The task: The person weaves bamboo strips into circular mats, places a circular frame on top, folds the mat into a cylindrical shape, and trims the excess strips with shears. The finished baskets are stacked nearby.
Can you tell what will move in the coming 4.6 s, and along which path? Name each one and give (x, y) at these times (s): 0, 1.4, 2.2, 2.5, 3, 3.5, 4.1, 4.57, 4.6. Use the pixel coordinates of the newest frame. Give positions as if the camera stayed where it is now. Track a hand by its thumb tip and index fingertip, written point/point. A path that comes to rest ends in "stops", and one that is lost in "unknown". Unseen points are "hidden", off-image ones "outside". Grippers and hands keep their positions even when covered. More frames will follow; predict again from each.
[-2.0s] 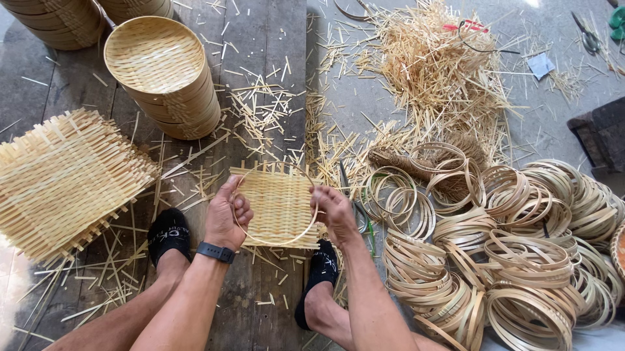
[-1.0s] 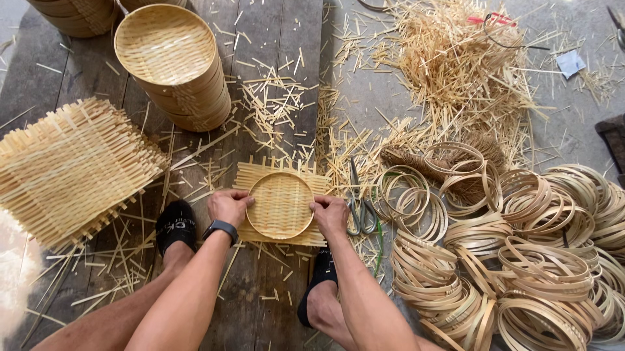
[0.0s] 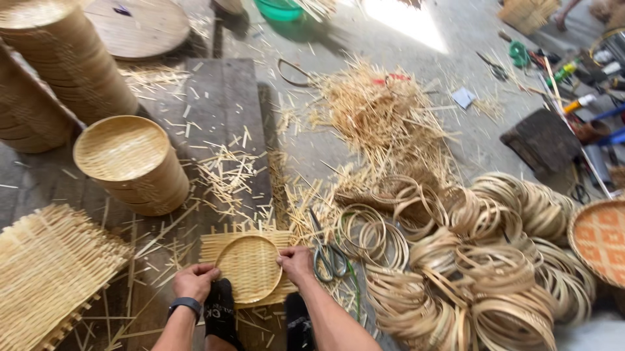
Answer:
woven bamboo mat: (248, 267) (256, 257) (248, 260) (247, 260) (253, 256) (242, 280) (244, 243) (226, 274) (224, 275)
bamboo hoop: (248, 269) (249, 258) (244, 261) (243, 260) (243, 259) (238, 271) (240, 239) (222, 273) (221, 273)
round wooden mold with block handle: hidden hidden hidden hidden hidden hidden (240, 249) (223, 273) (222, 273)
metal shears: (324, 250) (324, 250) (324, 250) (324, 250) (324, 250) (324, 250) (324, 250) (302, 251) (302, 250)
left hand: (216, 271)/(212, 267) (238, 233)/(240, 230) (238, 231)/(237, 227) (237, 230)/(236, 229) (237, 233)/(237, 235) (233, 238)/(235, 240) (236, 247)/(232, 234) (232, 298)/(226, 277) (236, 295)/(222, 270)
right hand: (278, 258)/(280, 253) (230, 305)/(235, 264) (242, 291)/(244, 288) (235, 293)/(240, 299) (226, 296)/(228, 251) (237, 233)/(242, 240) (318, 218)/(326, 224) (302, 274)/(313, 258) (302, 275)/(313, 259)

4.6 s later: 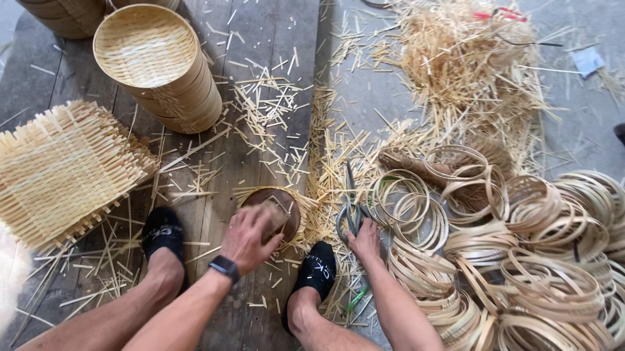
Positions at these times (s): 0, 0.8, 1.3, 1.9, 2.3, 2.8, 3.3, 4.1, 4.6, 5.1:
metal shears: (353, 207) (320, 213) (319, 210) (324, 212) (326, 213) (330, 212) (324, 209) (330, 210) (334, 213) (328, 210)
left hand: (280, 240)/(270, 212) (297, 231)/(265, 189) (289, 238)/(280, 190) (291, 232)/(275, 192) (283, 237)/(281, 196) (289, 237)/(281, 192) (289, 235)/(283, 198) (285, 238)/(286, 191) (286, 234)/(282, 189) (273, 236)/(295, 197)
right hand: (347, 232)/(362, 219) (326, 230)/(344, 221) (332, 220)/(345, 215) (339, 216)/(346, 217) (337, 216)/(346, 215) (341, 214)/(350, 214) (336, 215)/(345, 214) (342, 213)/(351, 211) (345, 214)/(351, 212) (347, 215)/(352, 215)

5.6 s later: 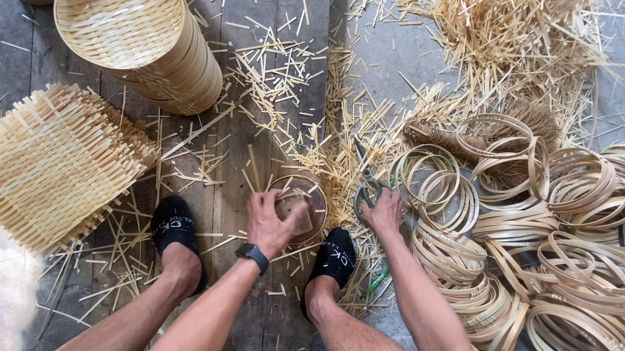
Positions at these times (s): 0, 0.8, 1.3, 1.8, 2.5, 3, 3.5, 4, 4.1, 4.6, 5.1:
woven bamboo mat: (295, 209) (299, 213) (295, 216) (295, 215) (291, 202) (294, 200) (301, 195) (303, 186) (298, 184) (265, 195) (283, 169)
bamboo hoop: (295, 209) (299, 213) (295, 216) (295, 215) (291, 202) (294, 200) (301, 195) (303, 186) (298, 184) (265, 195) (283, 169)
round wooden mold with block handle: (295, 209) (301, 213) (296, 220) (296, 218) (296, 210) (300, 215) (305, 210) (305, 207) (301, 205) (329, 222) (326, 234)
left hand: (300, 207)/(276, 185) (292, 181)/(288, 180) (265, 208)/(259, 207) (271, 215)/(268, 213) (274, 226)/(273, 218) (266, 217)/(269, 205) (278, 235)/(275, 236) (292, 185)/(299, 179) (277, 179)/(285, 178) (232, 214)/(230, 202) (249, 197)/(264, 190)
right hand: (359, 203)/(379, 191) (321, 199)/(324, 199) (321, 227)/(323, 223) (324, 223)/(323, 222) (321, 225)/(325, 215) (295, 235)/(322, 203) (295, 228)/(324, 204) (293, 226)/(321, 199) (295, 226)/(321, 197) (347, 229)/(351, 209) (348, 232)/(352, 213)

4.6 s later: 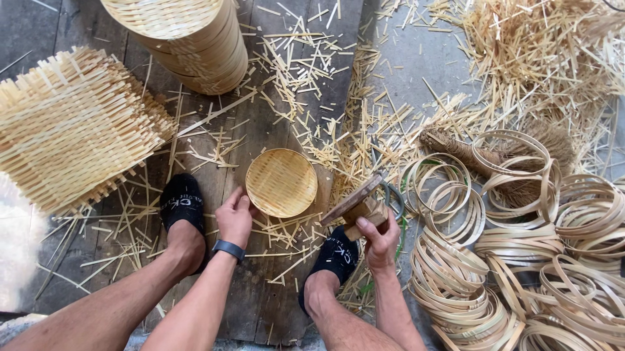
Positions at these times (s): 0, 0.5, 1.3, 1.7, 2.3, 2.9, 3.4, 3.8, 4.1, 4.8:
woven bamboo mat: (281, 182) (306, 156) outside outside stops
bamboo hoop: (281, 182) (306, 156) outside outside stops
round wooden mold with block handle: (358, 207) (354, 219) (351, 221) (342, 221) (291, 193) (281, 200) (281, 200) (281, 200) hidden hidden
woven bamboo mat: (78, 129) (78, 129) (78, 129) (78, 129) (78, 129) (77, 107) (36, 79) (250, 144) (291, 176) (291, 178)
left hand: (246, 198)/(245, 186) (267, 182)/(283, 176) (158, 24)/(176, 26) (243, 89)/(244, 78) (255, 166)/(242, 134) (110, 170)/(71, 122) (24, 106)/(30, 116) (248, 193)/(253, 180) (283, 213)/(284, 194) (265, 173)/(251, 161)
right hand: (362, 222)/(367, 204) (362, 226)/(367, 208) (356, 223)/(360, 208) (352, 221)/(350, 194) (334, 194)/(326, 189) (334, 206)/(325, 206) (338, 206)/(329, 205) (352, 195)/(332, 193) (331, 187)/(333, 179) (369, 182)/(376, 175)

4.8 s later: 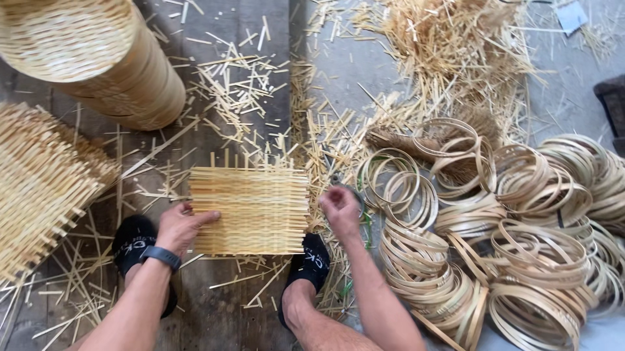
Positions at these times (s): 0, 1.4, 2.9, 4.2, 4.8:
woven bamboo mat: (248, 211) (246, 207) (246, 207) (246, 207) (265, 199)
bamboo hoop: hidden (284, 311) (247, 209) (251, 205) (259, 208)
left hand: (217, 214)/(201, 204) (233, 198)/(241, 252) (211, 203)/(210, 194) (216, 202)/(211, 196) (242, 176)/(243, 164)
right hand: (322, 200)/(328, 192) (251, 253)/(255, 249) (283, 203)/(287, 195) (287, 200)/(290, 193) (249, 244)/(244, 193)

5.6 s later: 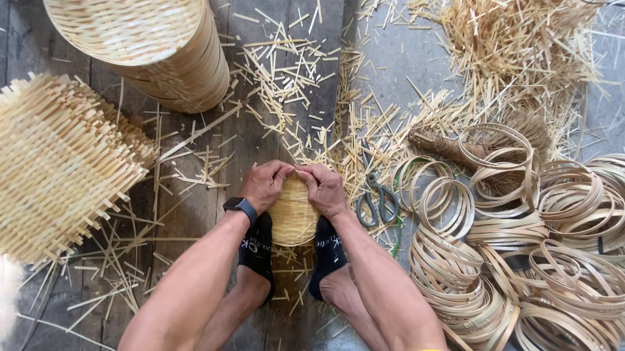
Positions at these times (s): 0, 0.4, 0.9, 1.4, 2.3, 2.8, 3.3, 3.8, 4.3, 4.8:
round wooden mold with block handle: hidden hidden (313, 214) (268, 224) (288, 216) (295, 217) (297, 216) (304, 220) (302, 216) (291, 229)
metal shears: (374, 193) (374, 193) (374, 193) (362, 200) (339, 210) (345, 206) (344, 203) (338, 201) (341, 202) (332, 207)
woven bamboo mat: (292, 208) (294, 205) (315, 202) (269, 222) (284, 214) (290, 215) (292, 214) (299, 217) (300, 215) (289, 227)
bamboo hoop: (292, 208) (294, 207) (314, 205) (269, 224) (284, 216) (291, 216) (293, 214) (300, 218) (300, 216) (289, 228)
left hand: (291, 168)/(290, 170) (291, 163)/(288, 170) (298, 210)/(303, 192) (259, 247)/(247, 223) (298, 233)/(276, 188) (288, 241)/(302, 193) (312, 235)/(288, 191) (298, 249)/(311, 201) (310, 236)/(308, 190) (353, 274)/(372, 265)
right hand: (298, 172)/(297, 167) (307, 166)/(301, 171) (424, 228)/(421, 230) (358, 226)/(373, 210) (352, 215)/(361, 217) (357, 208)/(367, 209) (354, 212)/(367, 208) (354, 214)/(368, 208) (348, 216)/(366, 206) (352, 221)/(362, 217)

